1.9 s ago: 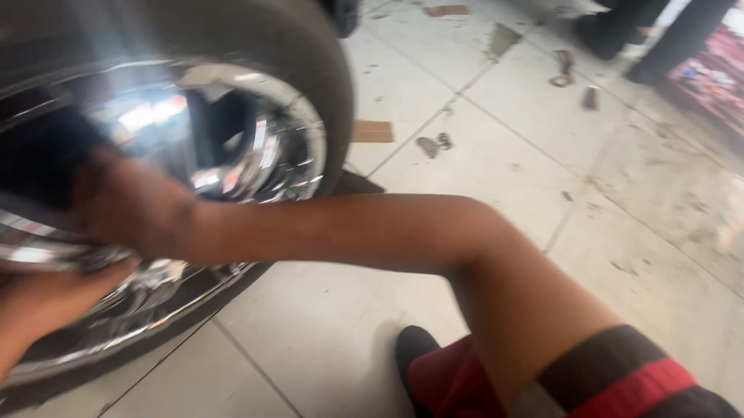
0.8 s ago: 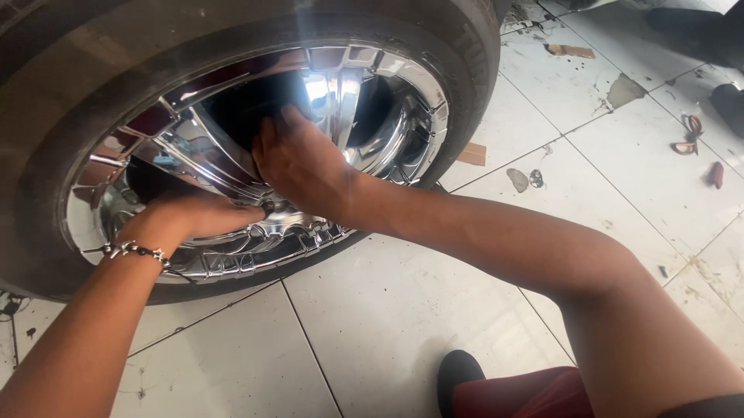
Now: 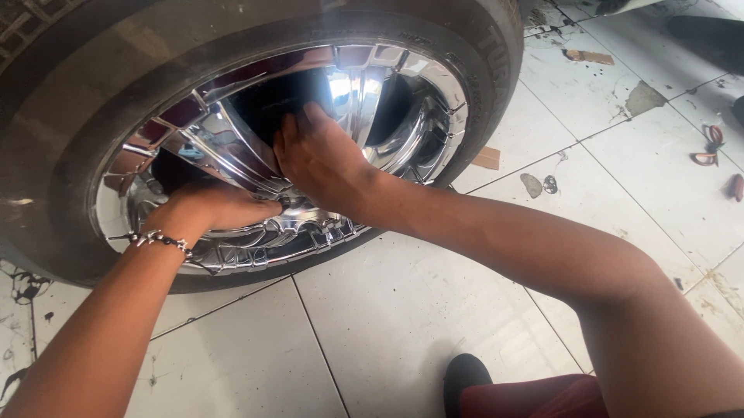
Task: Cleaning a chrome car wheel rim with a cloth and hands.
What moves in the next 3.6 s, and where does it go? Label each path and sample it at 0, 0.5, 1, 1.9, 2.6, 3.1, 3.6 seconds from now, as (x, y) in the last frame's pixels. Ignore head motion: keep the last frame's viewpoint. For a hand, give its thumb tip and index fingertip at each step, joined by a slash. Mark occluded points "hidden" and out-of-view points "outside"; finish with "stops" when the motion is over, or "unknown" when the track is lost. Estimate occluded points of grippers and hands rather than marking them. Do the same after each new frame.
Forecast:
car wheel with chrome rim: (277, 153) (280, 153) (276, 144) (283, 137) (333, 113) (328, 98) (321, 99)
left hand: (277, 210)/(248, 205) (280, 206)/(250, 206) (281, 197)/(269, 180) (455, 42)/(432, 21) outside outside outside
right hand: (309, 166)/(291, 136) (312, 169)/(294, 138) (324, 163)/(328, 133) outside outside outside outside

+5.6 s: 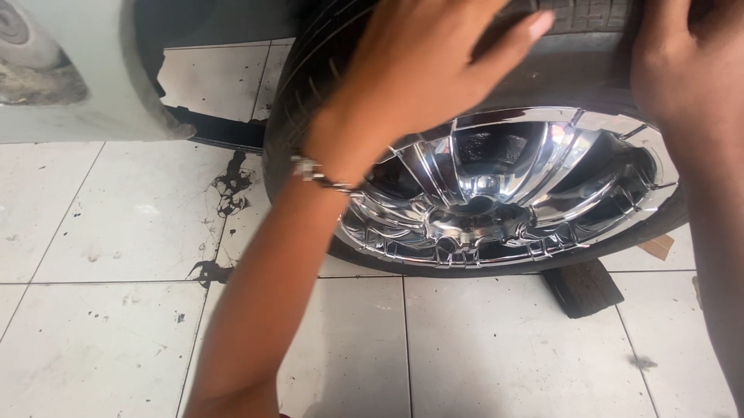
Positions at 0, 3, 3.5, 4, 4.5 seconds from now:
car wheel with chrome rim: (488, 145) (511, 157) (501, 148) (480, 171) (463, 170)
left hand: (516, 35)/(500, 14) (542, 133)/(596, 12) (423, 141)/(402, 9) (382, 173)/(335, 63) (313, 189)/(235, 131)

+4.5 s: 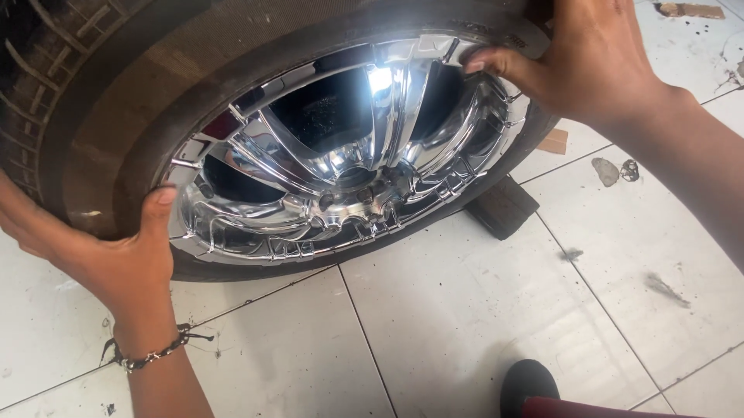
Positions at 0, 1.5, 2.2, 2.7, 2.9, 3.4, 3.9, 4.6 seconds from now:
car wheel with chrome rim: (337, 130) (369, 97) (371, 106) (358, 99) (358, 83) (362, 88) (385, 87) (370, 96)
left hand: (176, 213)/(21, 185) (280, 251)/(253, 257) (355, 236)/(351, 225) (380, 174)/(353, 110) (410, 126)/(351, 48) (331, 163)/(317, 110) (356, 157)/(352, 105) (259, 188)/(245, 152)
right hand: (482, 75)/outside (474, 156)/(522, 119) (410, 240)/(394, 203) (347, 177)/(337, 133) (319, 103)/(319, 30) (340, 105)/(324, 41) (250, 152)/(285, 60) (242, 185)/(255, 109)

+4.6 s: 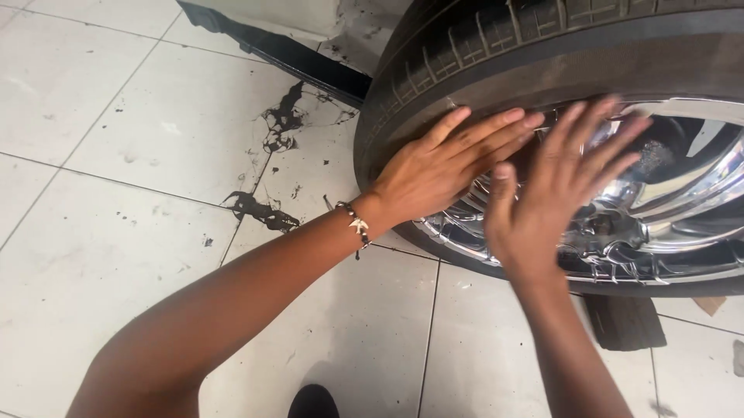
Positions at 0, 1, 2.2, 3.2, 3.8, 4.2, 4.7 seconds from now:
car wheel with chrome rim: (593, 151) (601, 137) (585, 159) stops
left hand: (484, 170)/(522, 140) (430, 176)/(455, 135) (435, 177)/(469, 153) (421, 186)/(418, 178) (421, 220)/(444, 204) (422, 224)/(444, 210) (425, 232)/(444, 218)
right hand: (501, 163)/(572, 114) (442, 162)/(506, 115) (396, 231)/(411, 192) (424, 251)/(446, 214) (451, 259)/(477, 222) (452, 258)/(469, 221) (467, 239)/(472, 227)

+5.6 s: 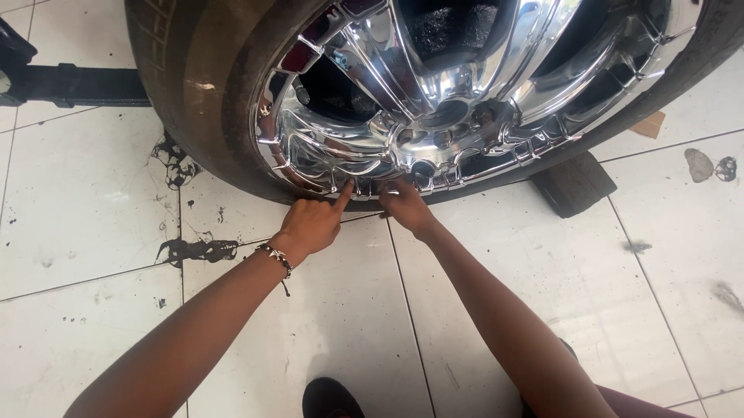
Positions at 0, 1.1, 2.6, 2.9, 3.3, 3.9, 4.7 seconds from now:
left hand: (333, 221)/(349, 179) (333, 226)/(351, 183) (334, 228)/(350, 183) (334, 228)/(350, 182) (333, 227)/(349, 183) (331, 232)/(347, 187) (365, 250)/(380, 221)
right hand: (383, 197)/(381, 187) (378, 205)/(378, 190) (435, 201)/(448, 170) (426, 200)/(442, 170) (423, 199)/(437, 171) (420, 197)/(435, 171) (422, 193)/(428, 175)

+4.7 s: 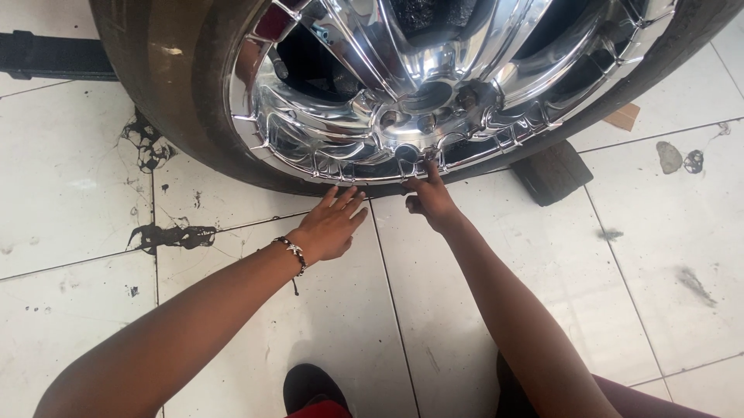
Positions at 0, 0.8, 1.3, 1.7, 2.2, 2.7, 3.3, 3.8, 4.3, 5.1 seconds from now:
left hand: (348, 239)/(364, 210) (343, 240)/(357, 211) (342, 238)/(355, 211) (345, 229)/(369, 200) (365, 210)/(384, 173) (371, 204)/(365, 171) (416, 214)/(412, 191) (415, 166)/(434, 131) (423, 162)/(438, 122) (385, 194)/(393, 191)
right hand: (406, 180)/(413, 162) (416, 187)/(426, 162) (414, 193)/(431, 155) (490, 227)/(466, 202) (494, 264)/(472, 240) (473, 190)/(485, 147) (448, 188)/(449, 164) (455, 208)/(450, 186) (451, 222)/(444, 198) (443, 151)/(437, 99)

